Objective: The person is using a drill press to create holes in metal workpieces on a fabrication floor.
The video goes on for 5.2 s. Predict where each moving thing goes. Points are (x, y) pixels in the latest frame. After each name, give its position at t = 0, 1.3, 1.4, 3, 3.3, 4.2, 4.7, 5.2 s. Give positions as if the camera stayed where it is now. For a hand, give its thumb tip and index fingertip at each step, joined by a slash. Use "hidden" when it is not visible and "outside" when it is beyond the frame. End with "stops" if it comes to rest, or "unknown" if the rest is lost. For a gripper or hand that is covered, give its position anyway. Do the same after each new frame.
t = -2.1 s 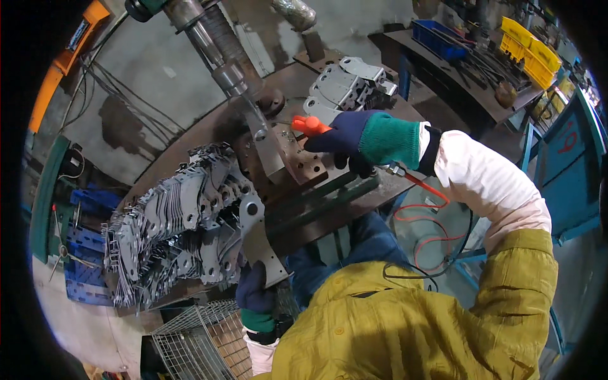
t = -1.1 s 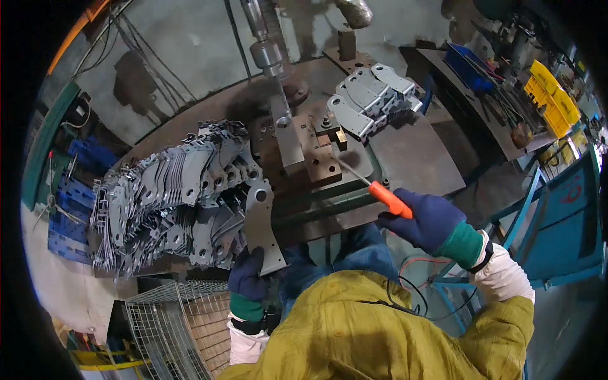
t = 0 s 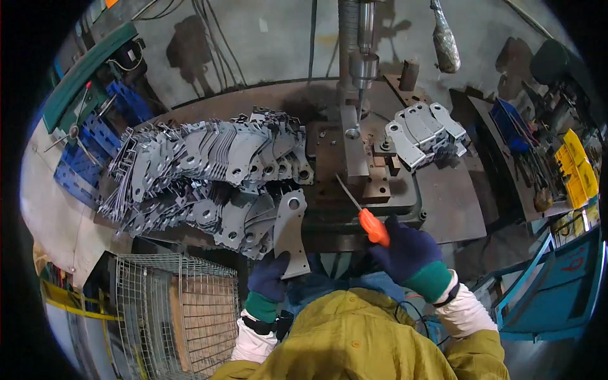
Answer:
orange air blow gun: (372, 226) (345, 122) (345, 123) (462, 159) (455, 252) (444, 294) (421, 277) (345, 118)
curved grey metal plate: (290, 233) (291, 244) (290, 243) (279, 244) (288, 229) (264, 221) (257, 226) (257, 239)
left hand: (287, 264)/(284, 247) (288, 265)/(290, 247) (287, 266)/(289, 248) (276, 269)/(275, 255) (284, 262)/(281, 243) (266, 254)/(266, 238) (258, 251)/(260, 235) (257, 265)/(261, 254)
right hand: (370, 251)/(393, 223) (350, 149)/(367, 154) (349, 147)/(367, 156) (458, 173)/(455, 185) (450, 262)/(455, 265) (444, 306)/(437, 309) (421, 302)/(418, 294) (352, 143)/(357, 162)

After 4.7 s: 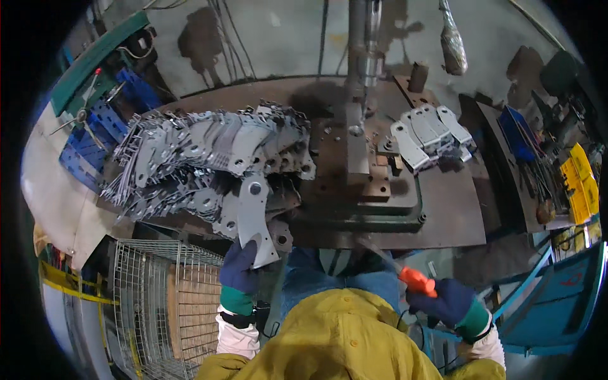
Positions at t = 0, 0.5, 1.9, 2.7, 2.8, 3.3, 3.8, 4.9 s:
orange air blow gun: (415, 280) (341, 111) (407, 254) (475, 288) (509, 300) (499, 330) (498, 325) hidden
curved grey metal plate: (253, 218) (252, 232) (262, 224) (246, 198) (245, 203) (296, 187) (336, 161) (349, 158)
tape-wrapped drill press feed lever: (453, 49) (453, 49) (453, 49) (453, 49) (453, 49) (453, 49) (453, 49) (445, 36)
left hand: (252, 243)/(256, 228) (250, 258)/(255, 247) (263, 271)/(262, 255) (242, 255)/(236, 236) (245, 253)/(242, 238) (289, 221)/(289, 202) (332, 194)/(334, 175) (351, 178)/(348, 172)
right hand: (413, 306)/(411, 297) (351, 139)/(356, 160) (409, 276)/(407, 274) (466, 296)/(465, 298) (497, 296)/(496, 295) (489, 324)/(492, 332) (457, 280)/(449, 277) (424, 25)/(424, 29)

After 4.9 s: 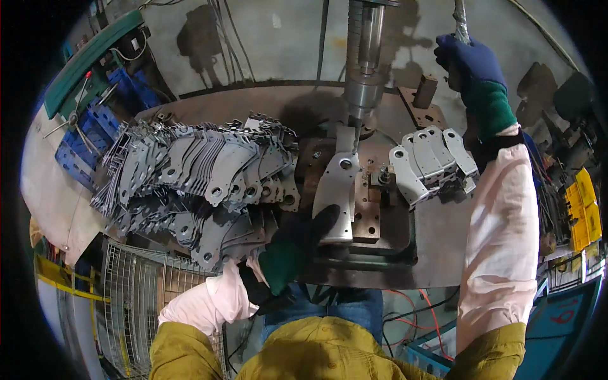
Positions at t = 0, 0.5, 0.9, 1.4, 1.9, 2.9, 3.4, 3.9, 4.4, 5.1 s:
curved grey metal plate: (335, 196) (334, 198) (332, 196) (331, 197) (329, 197) (332, 195) (333, 194) (337, 186) (339, 171) (341, 173)
tape-wrapped drill press feed lever: (462, 52) (456, 35) (454, 30) (454, 28) (454, 31) (455, 29) (452, 36) (463, 48) (459, 43) (453, 31)
left hand: (335, 221)/(334, 209) (329, 245)/(333, 209) (335, 235)/(331, 215) (335, 233)/(329, 220) (333, 224)/(331, 225) (338, 225)/(335, 218) (339, 233)/(340, 212) (320, 195)/(319, 194) (318, 195)/(327, 174) (323, 173)/(327, 179)
right hand: (439, 38)/(437, 42) (435, 19)/(436, 31) (439, 17)/(444, 32) (439, 15)/(443, 27) (437, 14)/(443, 26) (435, 15)/(444, 26) (433, 30)/(444, 38) (437, 39)/(444, 57) (436, 36)/(446, 52) (428, 34)/(439, 24)

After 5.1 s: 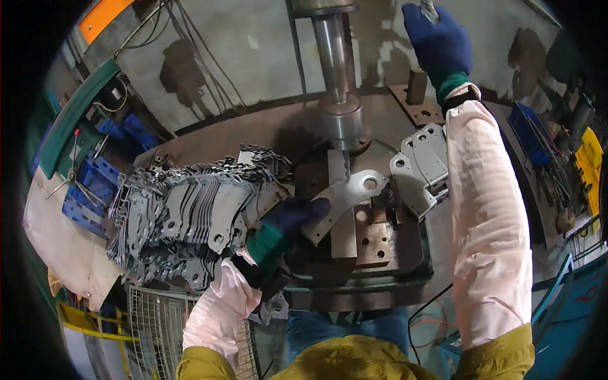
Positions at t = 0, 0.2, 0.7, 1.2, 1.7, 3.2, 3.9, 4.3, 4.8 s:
curved grey metal plate: (340, 199) (333, 202) (338, 200) (340, 200) (334, 204) (327, 181) (321, 180) (324, 182) (319, 185)
tape-wrapped drill press feed lever: (430, 15) (428, 17) hidden hidden hidden (439, 31) (431, 23) (425, 19) (425, 15)
left hand: (321, 204)/(328, 206) (303, 213)/(308, 211) (318, 210)/(322, 208) (313, 218)/(320, 203) (299, 237)/(315, 210) (311, 189)/(314, 196) (300, 209)/(308, 183) (295, 205)/(305, 184) (300, 192)/(303, 190)
right hand: (404, 25)/(414, 11) (401, 5)/(411, 16) (405, 4)/(415, 16) (409, 3)/(420, 14) (402, 1)/(411, 10) (410, 27)/(420, 44) (411, 19)/(422, 32) (401, 8)/(417, 19) (403, 7)/(415, 16)

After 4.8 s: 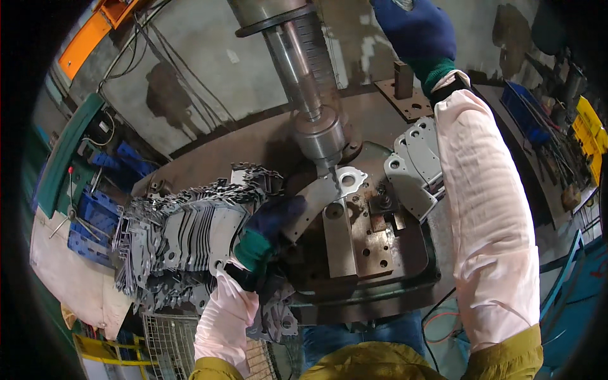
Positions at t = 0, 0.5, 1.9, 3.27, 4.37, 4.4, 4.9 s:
curved grey metal plate: (318, 197) (321, 196) (320, 197) (278, 199) (344, 232) (346, 229) (342, 203)
tape-wrapped drill press feed lever: (406, 5) (409, 6) hidden (436, 51) stops
left hand: (299, 206)/(303, 202) (300, 201)/(303, 203) (296, 225)/(297, 204) (287, 213)/(287, 201) (312, 255)/(312, 201) (312, 255)/(313, 200) (316, 229)/(314, 204)
right hand: outside/(396, 7) outside/(393, 3) outside/(393, 1) (447, 87)/(428, 87) (380, 245)/(370, 192) (379, 242)/(371, 190) (472, 65)/(474, 19)

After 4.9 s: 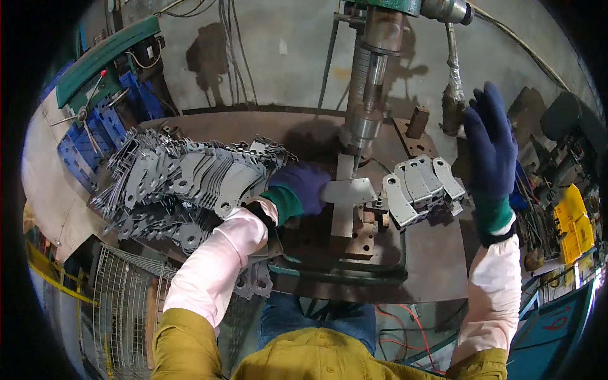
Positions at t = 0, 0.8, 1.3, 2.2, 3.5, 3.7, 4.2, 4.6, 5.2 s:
curved grey metal plate: (344, 192) (347, 190) (345, 192) (345, 193) (342, 195) (345, 194) (345, 190) (331, 189) (329, 190)
tape-wrapped drill press feed lever: (453, 106) (450, 77) (447, 70) (447, 65) (446, 61) (446, 63) (441, 69) (452, 83) (448, 78)
left hand: (317, 205)/(321, 186) (317, 204)/(323, 186) (318, 206)/(320, 188) (318, 204)/(323, 186) (312, 202)/(322, 178) (317, 203)/(321, 185) (317, 201)/(320, 185) (305, 197)/(309, 179) (301, 200)/(306, 182)
right hand: (467, 116)/(479, 91) (432, 69)/(432, 76) (432, 59)/(435, 69) (431, 55)/(436, 63) (433, 52)/(437, 62) (433, 55)/(440, 64) (430, 60)/(434, 71) (433, 73)/(434, 95) (431, 69)/(436, 83)

